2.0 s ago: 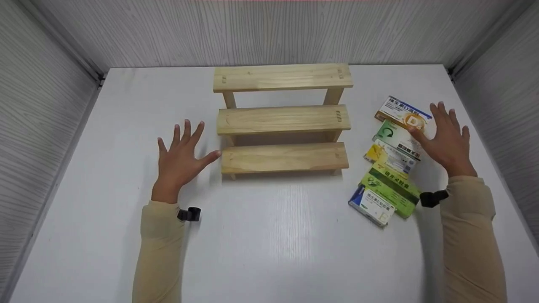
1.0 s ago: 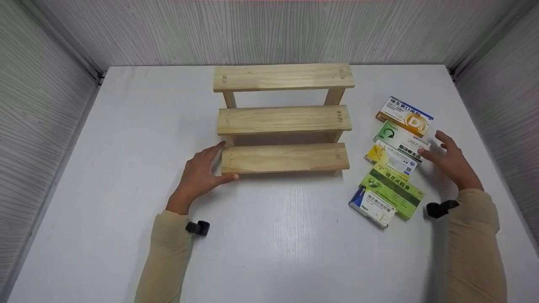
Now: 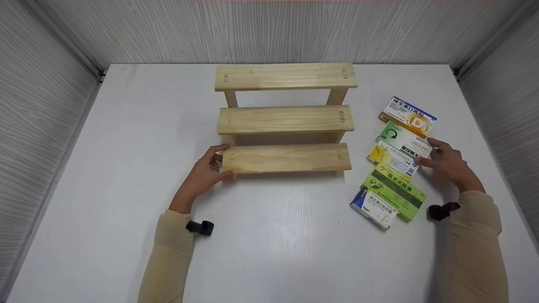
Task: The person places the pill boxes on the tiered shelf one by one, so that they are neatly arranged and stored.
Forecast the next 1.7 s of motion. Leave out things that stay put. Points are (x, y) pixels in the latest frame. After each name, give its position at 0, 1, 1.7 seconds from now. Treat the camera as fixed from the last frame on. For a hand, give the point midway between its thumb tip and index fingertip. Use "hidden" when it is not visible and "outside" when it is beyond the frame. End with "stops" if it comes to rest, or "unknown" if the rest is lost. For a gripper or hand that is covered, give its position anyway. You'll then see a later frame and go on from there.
green and white pill box: (404, 141) (407, 143) (419, 109)
right hand: (418, 143) (421, 147) (435, 118)

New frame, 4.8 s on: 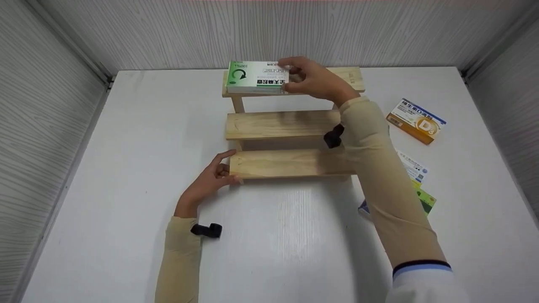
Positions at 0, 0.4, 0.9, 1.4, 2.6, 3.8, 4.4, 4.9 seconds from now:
orange and white vitamin D3 box: (415, 120) (415, 120) (415, 120) (415, 120) (415, 120) (428, 108) (441, 71) (405, 56)
right hand: (278, 72) (299, 62) (378, 56) (455, 63) (433, 122) (446, 108) (464, 73) (431, 56)

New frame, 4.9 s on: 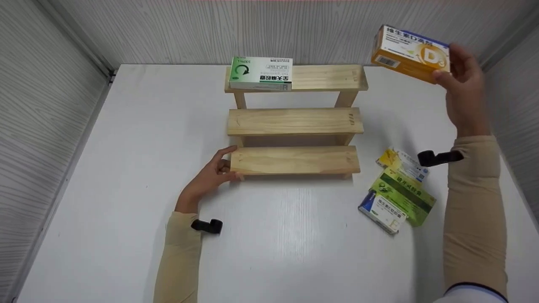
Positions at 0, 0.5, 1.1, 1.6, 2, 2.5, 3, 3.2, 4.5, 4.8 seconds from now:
orange and white vitamin D3 box: (410, 54) (359, 60) (333, 68) stops
right hand: (436, 55) (381, 56) (354, 60) (353, 60) (364, 59) (409, 72) (434, 123) (433, 149) (420, 206) (422, 206)

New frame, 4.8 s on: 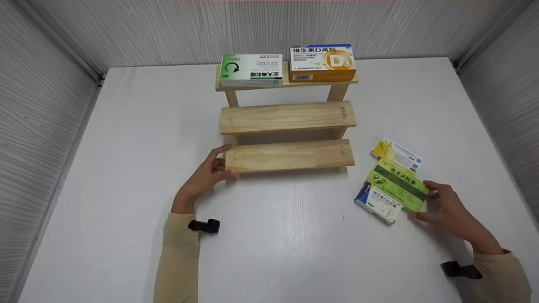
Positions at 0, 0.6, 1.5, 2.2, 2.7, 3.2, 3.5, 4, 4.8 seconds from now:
lime green pill box: (398, 185) (406, 179) (337, 140) (276, 118) (256, 116) stops
right hand: (413, 195) (429, 184) (360, 138) (299, 114) (278, 111) (274, 109) (274, 109) (276, 110) (346, 116)

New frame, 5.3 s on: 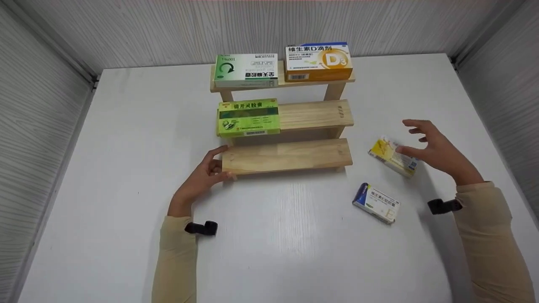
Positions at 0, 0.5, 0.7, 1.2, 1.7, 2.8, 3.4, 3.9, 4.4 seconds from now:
yellow and white pill box: (394, 157) (394, 157) (397, 156) (397, 153) (409, 128) (340, 107) (321, 112) stops
right hand: (395, 132) (407, 158) (407, 161) (408, 155) (423, 132) (358, 106) (338, 108) (339, 106) (379, 118)

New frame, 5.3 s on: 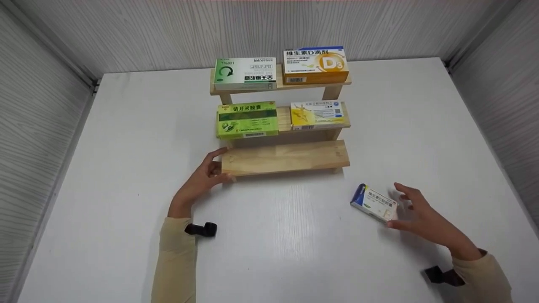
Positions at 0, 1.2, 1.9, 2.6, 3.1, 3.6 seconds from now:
blue and white vitamin E box: (374, 204) (379, 186) (335, 154) (290, 150) (269, 155) (258, 159)
right hand: (387, 198) (387, 187) (345, 153) (300, 147) (279, 152) (269, 153)

